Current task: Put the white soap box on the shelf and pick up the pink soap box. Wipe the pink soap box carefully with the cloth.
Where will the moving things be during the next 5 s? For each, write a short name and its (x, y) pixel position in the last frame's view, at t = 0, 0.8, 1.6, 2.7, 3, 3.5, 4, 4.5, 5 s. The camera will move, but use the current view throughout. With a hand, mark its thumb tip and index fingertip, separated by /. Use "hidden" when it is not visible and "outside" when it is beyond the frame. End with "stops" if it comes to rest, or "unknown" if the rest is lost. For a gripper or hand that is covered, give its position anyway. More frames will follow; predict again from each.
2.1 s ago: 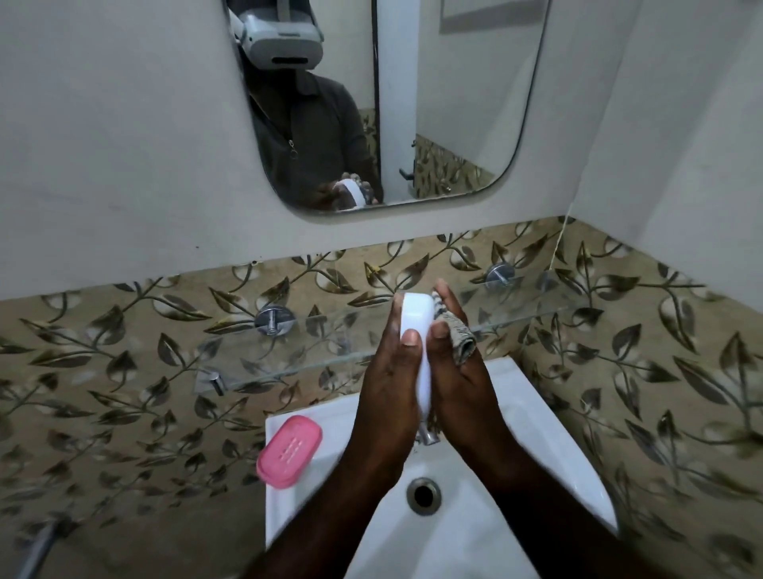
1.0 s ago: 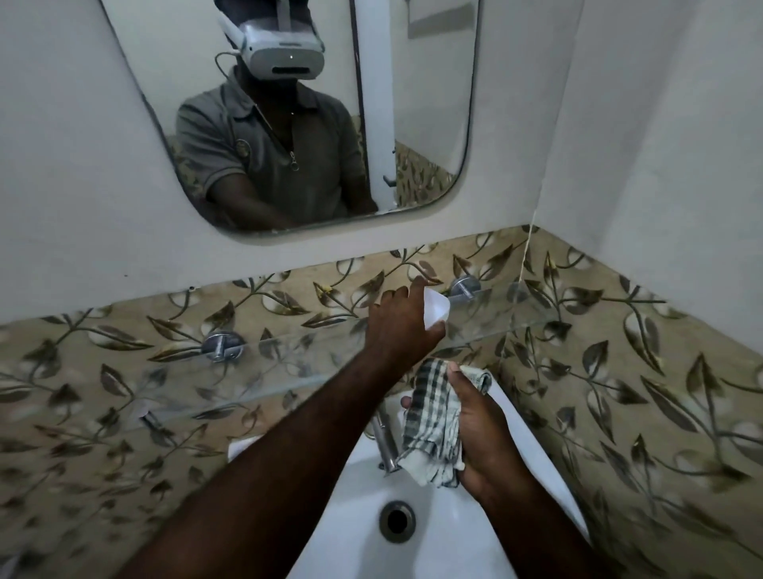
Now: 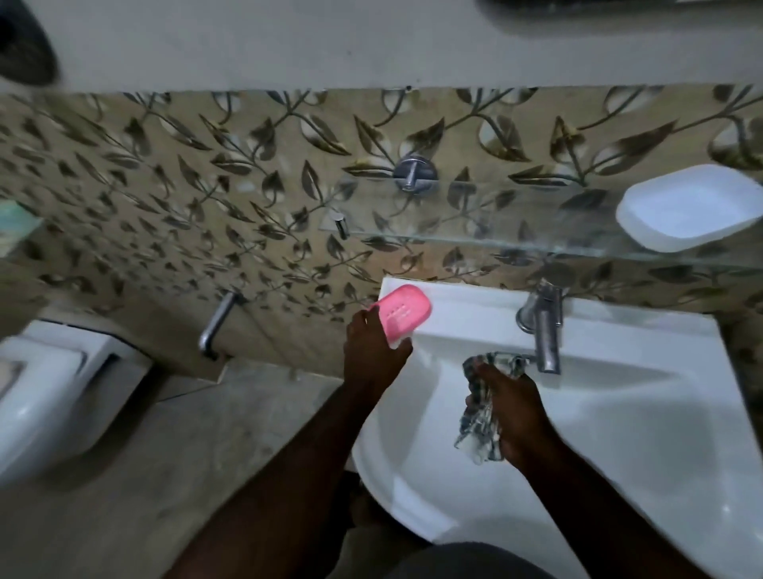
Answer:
pink slotted soap box: (402, 313) (453, 349) (479, 414) (483, 418) (495, 412) (490, 388) (485, 370) (482, 334) (487, 347)
checkered cloth: (484, 406) (477, 403) (549, 463) (542, 446) (545, 447) (551, 414) (534, 413) (518, 418) (512, 413)
left hand: (407, 342)/(378, 312) (466, 389)/(425, 327) (454, 371)/(509, 391) (493, 380)/(517, 373) (529, 383)/(533, 363) (493, 350)/(513, 345) (494, 325)/(521, 331) (458, 289)/(508, 303) (463, 304)/(514, 317)
right hand: (473, 365)/(468, 370) (471, 348)/(459, 357) (517, 408)/(511, 418) (521, 395)/(515, 384) (516, 396)/(507, 385) (522, 356)/(511, 352) (505, 355)/(494, 345) (483, 401)/(486, 394) (520, 422)/(483, 388)

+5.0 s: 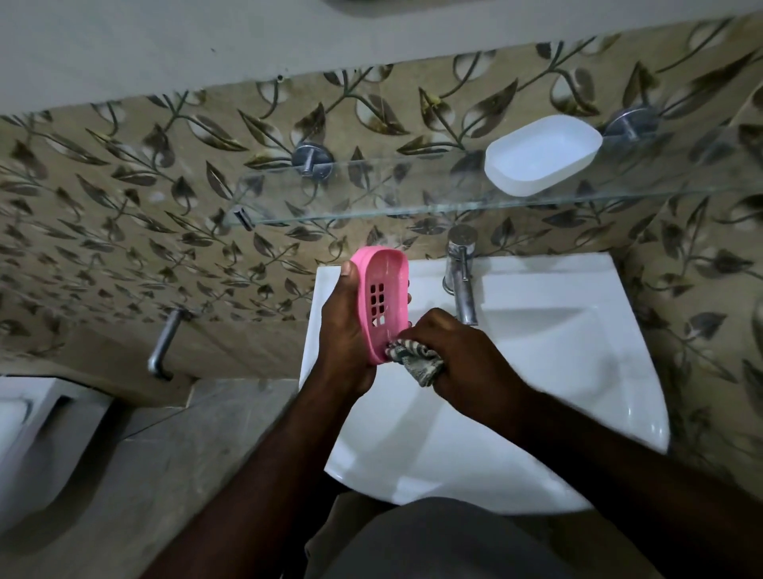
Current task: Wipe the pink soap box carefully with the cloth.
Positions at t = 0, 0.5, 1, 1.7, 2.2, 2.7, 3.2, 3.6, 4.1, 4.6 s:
pink slotted soap box: (381, 304) (385, 312) (386, 316) (366, 310) (342, 328) (341, 313) (348, 294) (360, 307) (362, 316) (348, 314)
checkered cloth: (416, 361) (415, 376) (415, 392) (372, 380) (355, 366) (354, 349) (370, 378) (373, 368) (385, 381) (364, 354)
left hand: (352, 269)/(400, 272) (357, 276)/(391, 282) (356, 283)/(391, 286) (337, 281)/(390, 298) (329, 285)/(378, 294) (332, 283)/(374, 282) (329, 261)/(367, 263) (330, 269)/(373, 278) (337, 270)/(386, 294) (338, 302)/(372, 282)
right hand: (423, 367)/(389, 343) (394, 362)/(388, 357) (394, 378)/(384, 367) (341, 360)/(348, 374) (327, 311)/(327, 314) (334, 285)/(336, 286) (335, 323)/(329, 328) (347, 365)/(350, 360) (381, 383)/(364, 358) (333, 355)/(343, 351)

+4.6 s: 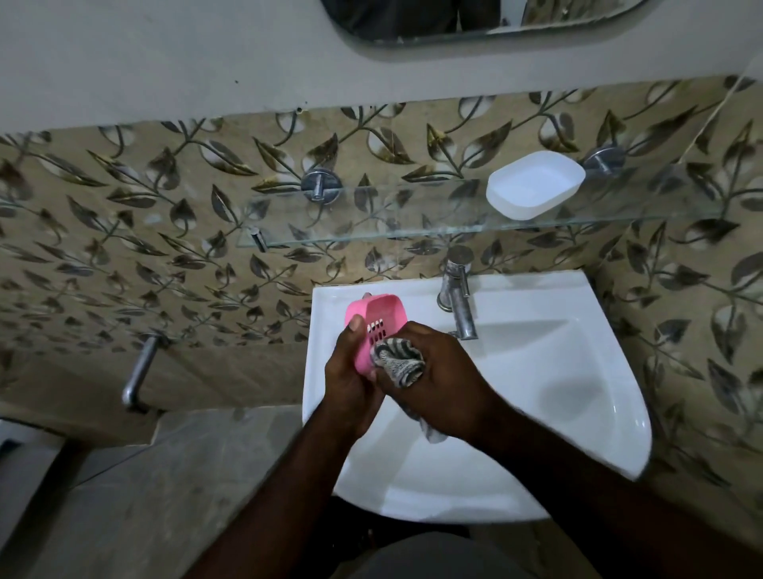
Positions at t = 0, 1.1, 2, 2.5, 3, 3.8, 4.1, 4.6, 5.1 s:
pink slotted soap box: (376, 330) (379, 325) (374, 319) (377, 320) (370, 318) (351, 315) (363, 329) stops
checkered cloth: (401, 367) (397, 374) (409, 362) (417, 358) (408, 354) (389, 383) (411, 383) (380, 399) (386, 390)
left hand: (375, 317)/(391, 299) (367, 303)/(388, 297) (365, 297)/(388, 289) (366, 297)/(385, 293) (361, 295)/(376, 289) (332, 287)/(371, 292) (329, 298)/(383, 304) stops
right hand: (369, 369)/(381, 365) (393, 378)/(367, 353) (404, 366)/(386, 339) (423, 364)/(400, 341) (412, 359)/(395, 342) (377, 367)/(366, 358) (424, 386)/(386, 360) (389, 401)/(351, 378) (380, 395)/(355, 375)

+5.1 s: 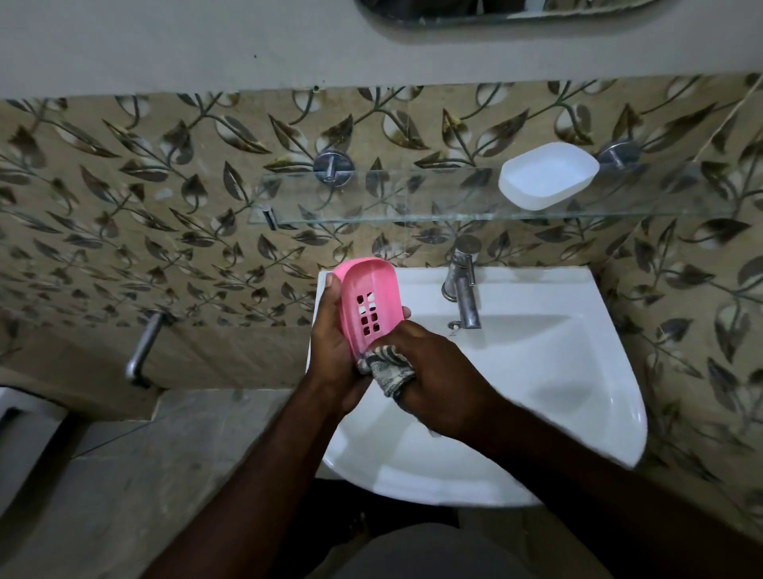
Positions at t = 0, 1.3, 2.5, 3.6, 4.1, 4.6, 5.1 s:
pink slotted soap box: (368, 312) (381, 327) (393, 324) (413, 324) (384, 292) (386, 292) (388, 299)
checkered cloth: (390, 370) (401, 373) (481, 356) (416, 313) (385, 337) (412, 285) (412, 284)
left hand: (342, 277)/(395, 288) (361, 284)/(400, 301) (362, 287)/(417, 300) (389, 279)/(440, 292) (361, 254)/(412, 283) (369, 246)/(414, 261) (378, 247)/(418, 265)
right hand: (384, 374)/(360, 354) (403, 377)/(396, 368) (479, 317)/(453, 325) (421, 322)/(397, 298) (391, 333)/(363, 309) (413, 278)/(412, 268) (405, 274)/(410, 264)

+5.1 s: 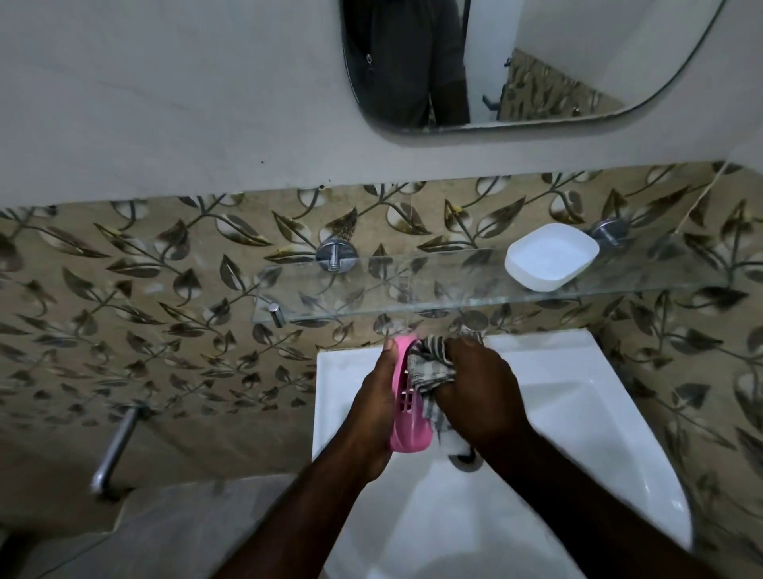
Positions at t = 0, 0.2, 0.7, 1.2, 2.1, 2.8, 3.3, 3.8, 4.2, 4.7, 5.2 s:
pink slotted soap box: (408, 394) (403, 378) (417, 380) (416, 377) (419, 380) (429, 385) (425, 405) (421, 405) (434, 405) (440, 405) (441, 398)
checkered cloth: (433, 377) (420, 378) (430, 365) (420, 382) (475, 404) (451, 395) (431, 393) (441, 395) (460, 476) (468, 433) (473, 469)
left hand: (393, 340)/(433, 352) (398, 333)/(443, 351) (403, 327)/(447, 343) (398, 328)/(444, 348) (387, 336)/(441, 347) (407, 337)/(460, 359) (404, 355)/(458, 374) (399, 357)/(443, 367) (414, 363)/(447, 380) (419, 355)/(453, 365) (423, 351)/(454, 363)
right hand: (425, 368)/(428, 354) (410, 357)/(403, 336) (431, 369)/(416, 338) (428, 384)/(407, 350) (450, 368)/(454, 356) (441, 378)/(436, 367) (434, 397)/(413, 364) (441, 393)/(434, 360) (439, 450)/(458, 464) (453, 416)/(456, 412) (463, 448)/(461, 440)

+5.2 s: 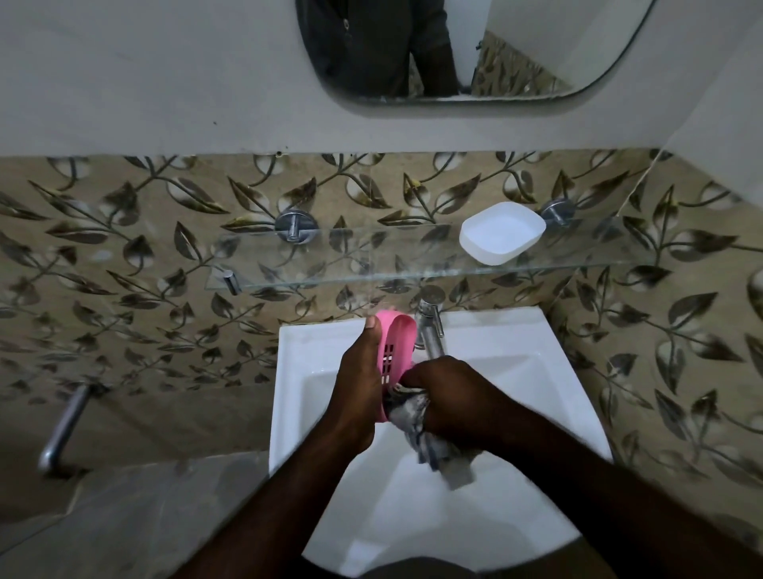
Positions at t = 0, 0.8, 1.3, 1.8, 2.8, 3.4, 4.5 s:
pink slotted soap box: (392, 363) (376, 347) (377, 350) (372, 355) (366, 369) (366, 355) (374, 353)
checkered cloth: (420, 427) (417, 351) (464, 373) (392, 349) (390, 357) (386, 409) (402, 436)
left hand: (375, 317)/(407, 331) (340, 307)/(392, 315) (329, 312)/(399, 317) (342, 308)/(387, 319) (344, 325)/(389, 324) (336, 307)/(380, 320) (361, 318)/(392, 332)
right hand: (411, 408)/(411, 402) (390, 326)/(399, 327) (444, 343)/(443, 326) (388, 350)/(391, 330) (379, 326)/(396, 324) (367, 399)/(375, 393) (371, 393)/(366, 404)

